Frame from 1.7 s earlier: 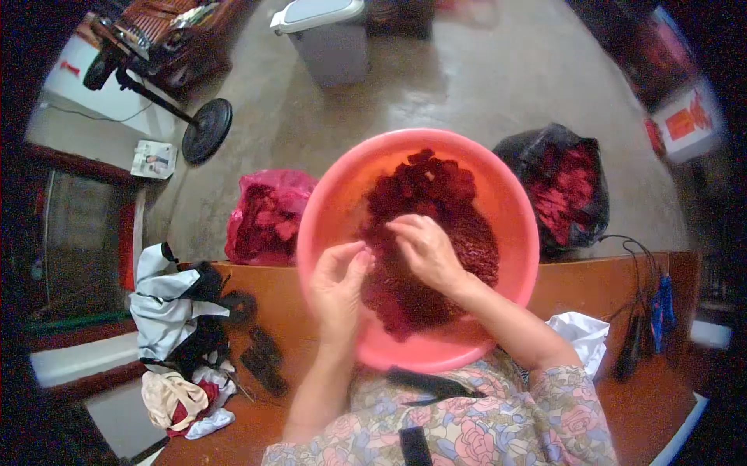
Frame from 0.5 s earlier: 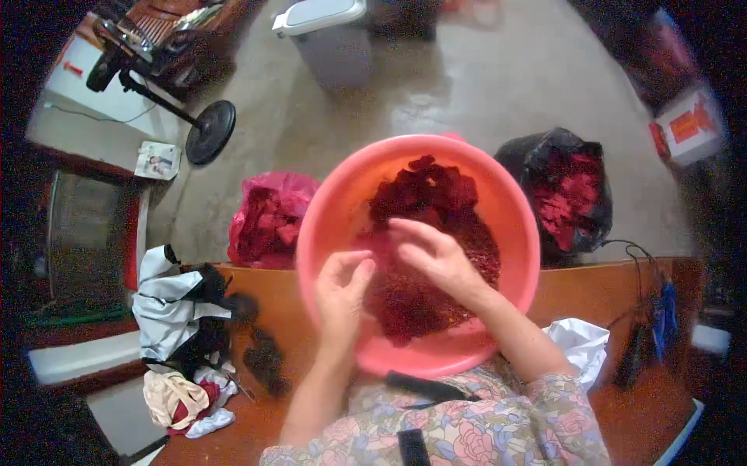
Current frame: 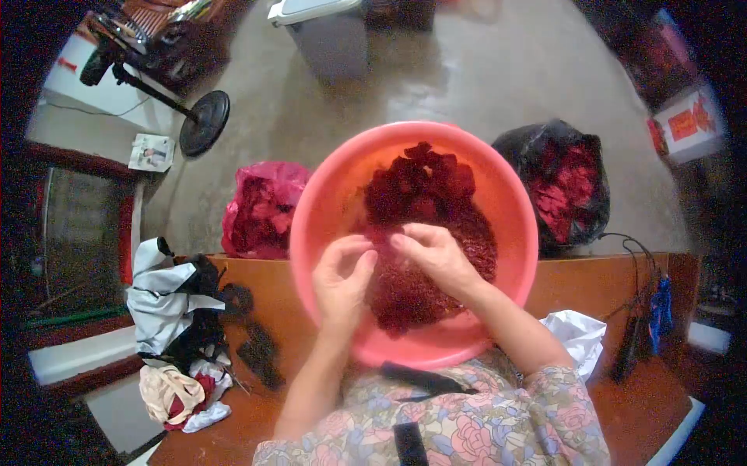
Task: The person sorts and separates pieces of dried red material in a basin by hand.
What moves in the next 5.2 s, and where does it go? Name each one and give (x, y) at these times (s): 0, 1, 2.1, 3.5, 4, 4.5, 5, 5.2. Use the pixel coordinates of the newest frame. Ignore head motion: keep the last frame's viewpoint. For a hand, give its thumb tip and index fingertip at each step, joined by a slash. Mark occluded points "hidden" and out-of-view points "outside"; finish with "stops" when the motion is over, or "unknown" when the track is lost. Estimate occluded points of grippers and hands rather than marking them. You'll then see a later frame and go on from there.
small red petal-like piece: (383, 241) (383, 247) (379, 261) (385, 267) (379, 264) (381, 266) (387, 266) (397, 265)
left hand: (373, 254)/(368, 247) (378, 260)/(371, 252) (379, 263)/(374, 254) (377, 270)/(374, 260) (369, 268)/(370, 256) (380, 268)/(374, 262) (385, 269)/(382, 259) (384, 274)/(385, 262)
right hand: (394, 238)/(394, 252) (392, 246)/(388, 251) (396, 264)/(390, 254) (399, 263)/(394, 254) (397, 265)/(393, 257) (398, 268)/(395, 258) (401, 265)/(401, 253) (403, 264)/(405, 251)

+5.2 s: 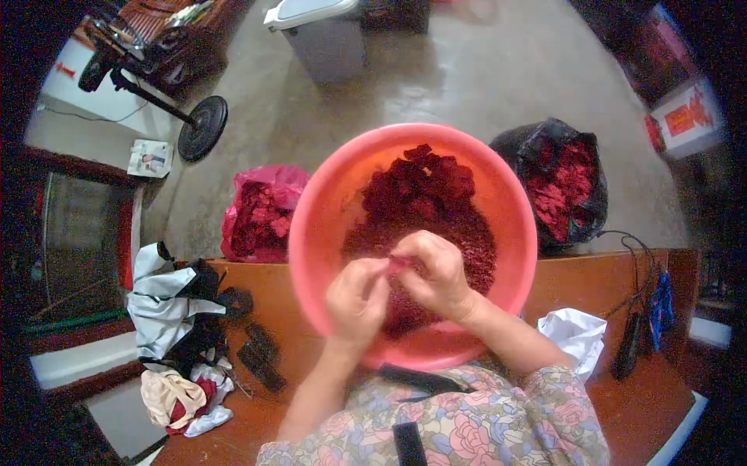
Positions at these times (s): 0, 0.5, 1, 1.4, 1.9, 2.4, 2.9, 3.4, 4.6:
small red petal-like piece: (394, 266) (379, 257) hidden hidden hidden hidden hidden hidden hidden
left hand: (382, 276)/(382, 263) (369, 264)/(363, 249) (357, 258)/(351, 242) (361, 255)/(357, 242) (383, 264)/(386, 252) (382, 267)/(381, 255) (374, 259)/(377, 247) (359, 253)/(365, 239) (341, 246)/(338, 240)
right hand: (401, 265)/(402, 252) (390, 265)/(387, 254) (398, 261)/(405, 259) (398, 249)/(396, 245) (393, 263)/(380, 272) (392, 253)/(385, 276) (386, 254)/(376, 277) (371, 248)/(364, 264) (388, 228)/(389, 212)

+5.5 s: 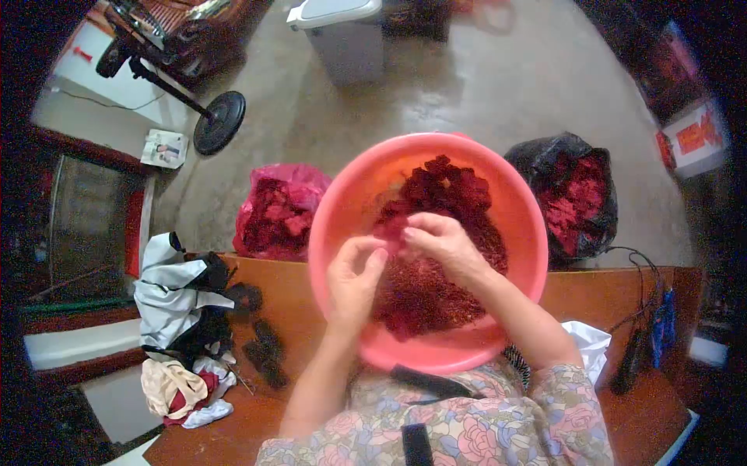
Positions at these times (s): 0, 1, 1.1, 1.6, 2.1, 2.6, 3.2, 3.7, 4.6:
small red petal-like piece: (393, 234) (391, 241) (390, 243) (389, 244) (393, 242) (392, 244) (388, 251) (386, 257) (390, 260)
left hand: (382, 251)/(382, 245) (386, 253)/(382, 245) (382, 251)/(379, 244) (382, 253)/(379, 244) (389, 253)/(385, 245) (388, 257)/(385, 248) (389, 257)/(371, 227) (382, 261)/(378, 256) (385, 269)/(386, 264)
right hand: (407, 231)/(400, 230) (398, 241)/(396, 245) (398, 245)/(394, 248) (398, 242)/(396, 251) (400, 238)/(397, 250) (400, 242)/(395, 252) (401, 256)/(398, 248) (403, 262)/(399, 252) (404, 269)/(400, 261)

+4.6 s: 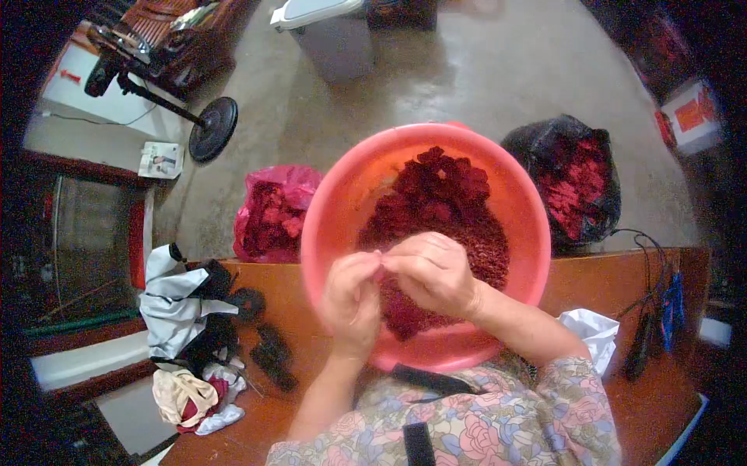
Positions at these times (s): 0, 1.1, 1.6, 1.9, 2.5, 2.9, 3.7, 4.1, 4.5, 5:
left hand: (376, 270)/(376, 266) (380, 269)/(373, 265) (381, 265)/(377, 254) (385, 268)/(383, 258) (337, 251)/(332, 232) (345, 248)/(344, 232) (373, 247)/(367, 228) (371, 253)/(368, 238) stops
right hand: (396, 270)/(390, 262) (394, 269)/(392, 259) (396, 262)/(396, 251) (400, 262)/(401, 252) (402, 266)/(400, 260) (402, 265)/(408, 263) (701, 178)/(606, 122) (718, 230)/(685, 146) (694, 237)/(650, 127) (473, 281)/(454, 174)

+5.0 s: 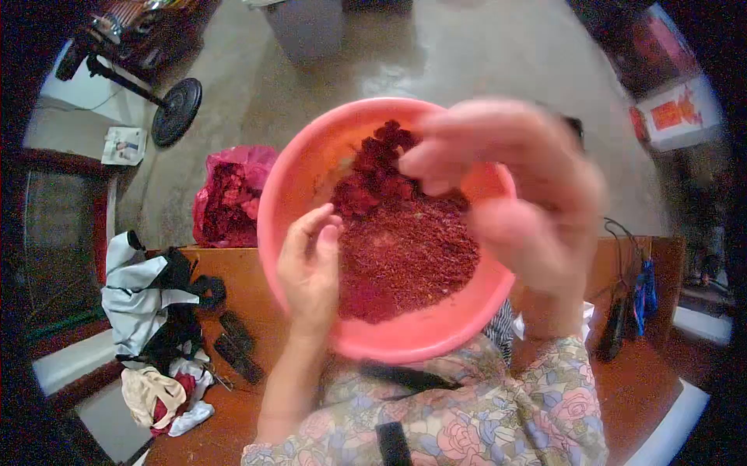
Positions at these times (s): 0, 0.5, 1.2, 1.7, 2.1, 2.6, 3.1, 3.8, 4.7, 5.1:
small red petal-like piece: hidden hidden hidden hidden hidden hidden hidden (368, 189) (340, 213) (345, 213)
left hand: (331, 227)/(328, 210) (322, 227)/(318, 210) (335, 231)/(331, 213) (345, 230)/(340, 215) (338, 228)/(335, 219) (335, 232)/(333, 220) (322, 223)/(320, 213) (334, 227)/(331, 215) stops
right hand: (469, 241)/(436, 116) (412, 240)/(416, 236) (347, 208)/(343, 203) (355, 211)/(351, 198) (356, 213)/(348, 199) (355, 215)/(346, 199) (368, 206)/(364, 181) (375, 198)/(376, 178) (348, 220)/(341, 219) (354, 207)/(358, 224)

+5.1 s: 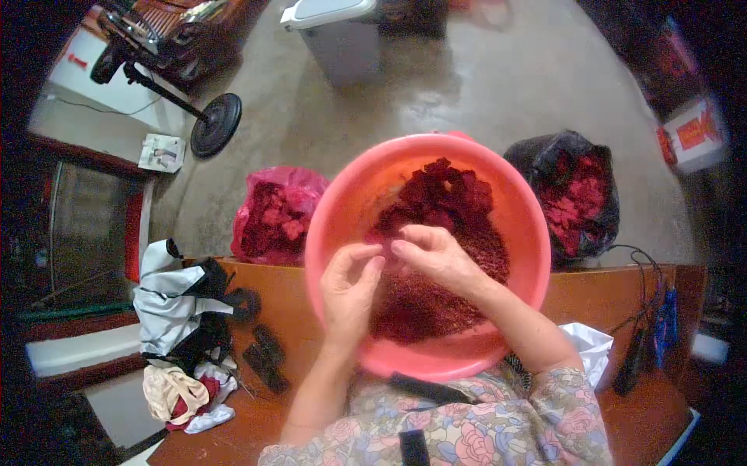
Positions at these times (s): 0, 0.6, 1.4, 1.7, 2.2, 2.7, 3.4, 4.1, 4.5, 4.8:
small red petal-like piece: (386, 247) (387, 248) (382, 253) (381, 257) (378, 270) (383, 276) (395, 268) hidden hidden hidden
left hand: (380, 260)/(378, 250) (379, 261)/(375, 252) (379, 263)/(371, 249) (379, 265)/(370, 251) (376, 270)/(369, 266) (375, 278)/(372, 272) (381, 277)/(383, 269) (325, 270)/(324, 250) (326, 264)/(330, 244) (328, 260)/(333, 244)
right hand: (395, 243)/(397, 257) (394, 242)/(396, 255) (391, 259)/(392, 248) (391, 262)/(390, 254) (394, 272)/(391, 266) (394, 280)/(392, 269) (398, 268)/(404, 260) (390, 304)/(390, 293) (399, 281)/(399, 277) (393, 289)/(392, 282)

